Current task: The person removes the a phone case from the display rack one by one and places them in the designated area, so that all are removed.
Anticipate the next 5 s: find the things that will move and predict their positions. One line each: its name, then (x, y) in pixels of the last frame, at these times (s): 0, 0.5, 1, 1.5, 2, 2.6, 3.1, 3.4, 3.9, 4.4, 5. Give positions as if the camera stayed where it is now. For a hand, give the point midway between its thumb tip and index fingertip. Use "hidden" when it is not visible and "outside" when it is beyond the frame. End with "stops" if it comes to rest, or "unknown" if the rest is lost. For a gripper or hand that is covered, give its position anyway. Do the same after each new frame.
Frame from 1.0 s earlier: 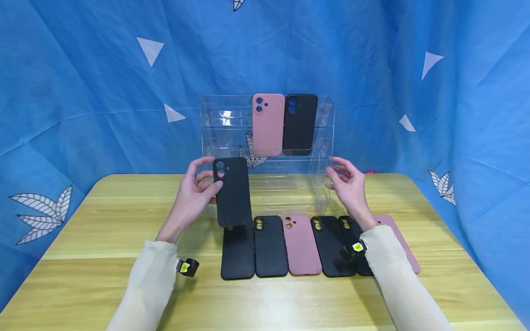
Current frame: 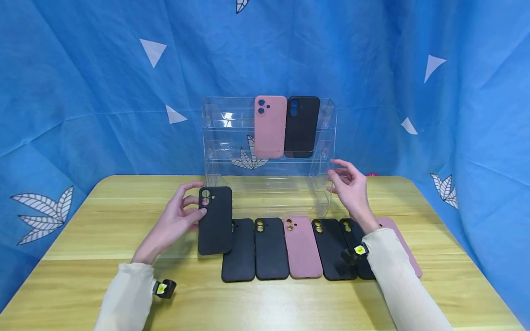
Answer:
black phone case: (215, 221) (208, 229) (206, 242) (205, 251) stops
left hand: (208, 196) (202, 205) (202, 215) (204, 225) (205, 228) (203, 224) (205, 204) (210, 189) (222, 165) (235, 151) (246, 136)

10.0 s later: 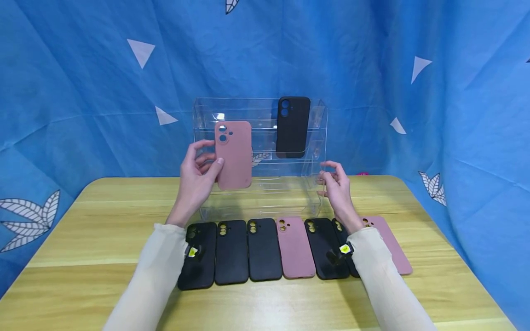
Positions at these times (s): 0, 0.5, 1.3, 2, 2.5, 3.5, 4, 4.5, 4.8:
pink phone case: (234, 155) (225, 166) (204, 182) (187, 197) (177, 208) (159, 237) (159, 253) (163, 257) (163, 258)
left hand: (220, 151) (212, 161) (192, 176) (174, 188) (165, 196) (149, 224) (154, 237) (158, 243) (158, 247)

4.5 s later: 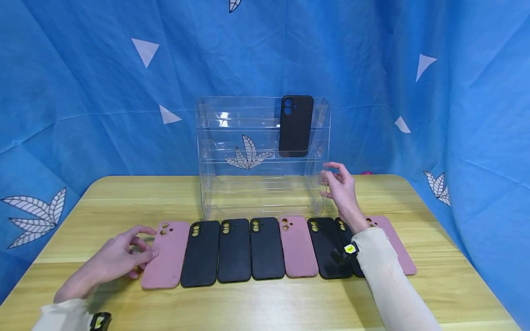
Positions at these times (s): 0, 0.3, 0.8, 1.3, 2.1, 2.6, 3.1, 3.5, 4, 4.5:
left hand: (161, 241) (162, 245) (165, 235) (174, 217) (203, 190) (220, 179) (235, 166) (250, 154) (265, 138) (274, 129)

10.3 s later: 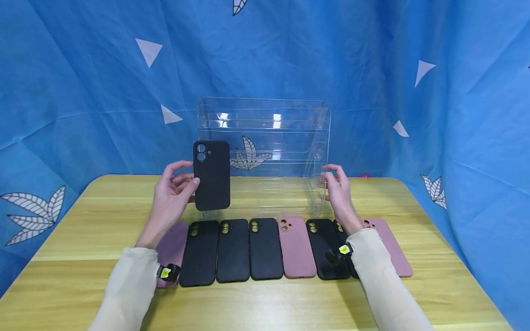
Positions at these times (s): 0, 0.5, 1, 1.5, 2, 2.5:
black phone case: (212, 176) (191, 186) (175, 197) (160, 209) (140, 225) (128, 241)
left hand: (199, 170) (179, 181) (164, 192) (149, 201) (131, 215) (122, 228)

